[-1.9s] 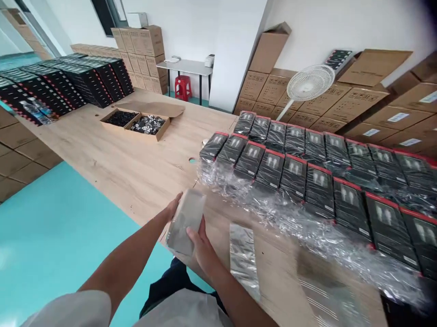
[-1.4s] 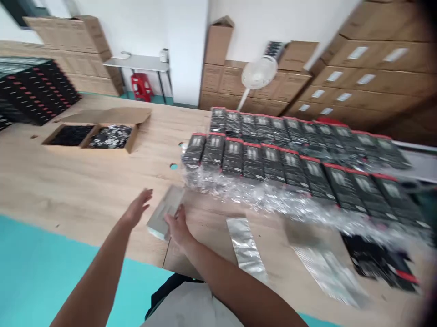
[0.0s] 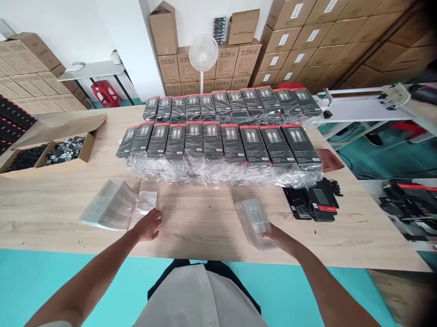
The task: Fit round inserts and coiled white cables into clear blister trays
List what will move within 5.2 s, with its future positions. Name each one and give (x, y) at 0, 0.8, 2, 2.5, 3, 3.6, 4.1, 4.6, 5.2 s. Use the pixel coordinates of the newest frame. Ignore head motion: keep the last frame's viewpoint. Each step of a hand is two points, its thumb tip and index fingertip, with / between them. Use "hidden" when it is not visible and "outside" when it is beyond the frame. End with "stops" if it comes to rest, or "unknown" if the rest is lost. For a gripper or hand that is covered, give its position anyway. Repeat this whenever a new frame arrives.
stack of clear blister trays: (255, 223) (181, 211) hidden (161, 247) (160, 250) (163, 253) (166, 256) (172, 257) (190, 259)
clear blister tray: hidden hidden hidden (181, 241) (199, 219) (202, 220) (202, 220) (202, 220) hidden
clear blister tray: hidden hidden hidden hidden hidden hidden (184, 242) (243, 222) (238, 218)
left hand: (160, 231)/(163, 226) (187, 214)/(193, 199) unknown
right hand: (260, 233)/(254, 223) (210, 211)/(208, 203) (192, 205)/(196, 206) (181, 225)/(188, 230) (201, 212)/(203, 210) (229, 215)/(229, 220) (186, 232)/(184, 234) (251, 216)/(252, 222) (194, 242)/(193, 243)

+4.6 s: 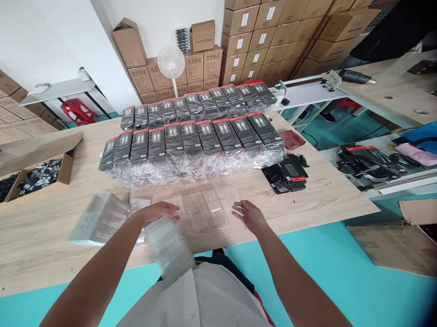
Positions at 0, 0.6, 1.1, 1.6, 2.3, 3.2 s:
stack of clear blister trays: (169, 248) (181, 244) (191, 245) (197, 252) (188, 264) (165, 249)
clear blister tray: hidden (193, 240) (212, 238) (251, 204) (254, 198) (254, 198)
left hand: (177, 213)/(181, 215) (192, 212)/(193, 212) (200, 212)/(201, 212) (201, 216)/(202, 216) (181, 228)/(185, 217) (167, 216)/(176, 209)
right hand: (238, 199)/(240, 205) (189, 233)/(190, 235) (213, 222)/(213, 229) (257, 196)/(256, 201) (224, 250)/(217, 240) (223, 241)/(219, 237)

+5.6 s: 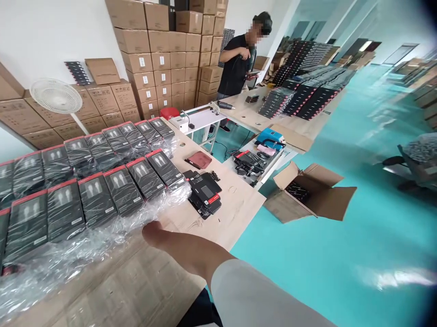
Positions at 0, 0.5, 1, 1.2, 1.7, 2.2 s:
right hand: (153, 240)/(149, 238) (160, 237)/(157, 237) (182, 227)/(185, 226) (185, 222)/(184, 217) (174, 220)/(179, 226) outside

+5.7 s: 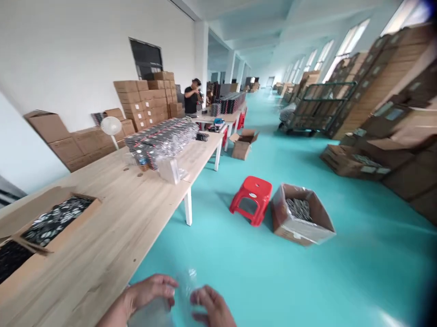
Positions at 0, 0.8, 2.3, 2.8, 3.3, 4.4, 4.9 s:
stack of clear blister trays: (152, 314) (212, 174) hidden hidden hidden (210, 142) (211, 141)
left hand: (172, 290)/(176, 285) (223, 164)/(222, 171) unknown
right hand: (210, 270)/(205, 280) (230, 164)/(229, 170) (211, 146)/(209, 147) unknown

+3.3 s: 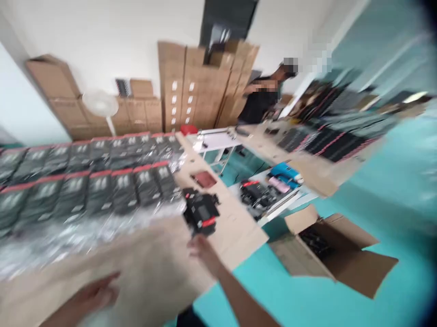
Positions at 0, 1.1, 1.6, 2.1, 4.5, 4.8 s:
pile of flat black and red cartons: (201, 212) (201, 212) (201, 204) (192, 192) stops
left hand: (120, 285)/(125, 272) (86, 294)/(101, 274) (97, 289)/(108, 273) (97, 292)/(104, 271) (134, 271)/(140, 257) (131, 274)/(132, 255)
right hand: (191, 236)/(190, 240) (186, 232)/(187, 222) (207, 228)/(207, 224) (189, 219)/(189, 218) (209, 229)/(207, 234) (204, 234)/(204, 228)

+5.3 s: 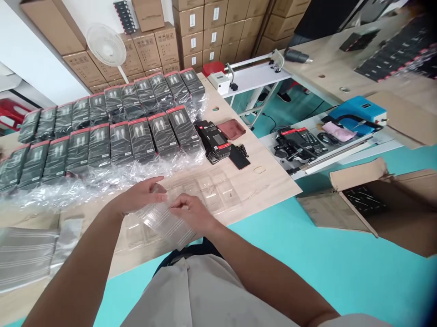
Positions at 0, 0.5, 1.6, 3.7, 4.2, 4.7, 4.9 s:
stack of clear blister trays: (26, 256) (26, 256) (26, 256) outside (13, 241) (17, 193) (19, 188)
stack of clear blister trays: (167, 223) (162, 250) (157, 270) outside outside stops
left hand: (168, 194)/(164, 175) (167, 215)/(173, 196) (148, 243)/(150, 220) (2, 242)/(1, 240) unknown
right hand: (168, 210)/(171, 210) (250, 173)/(250, 171) (148, 256)/(160, 254) outside/(16, 240) (24, 235)/(20, 247) (11, 190)/(14, 197) (10, 211)/(28, 205)

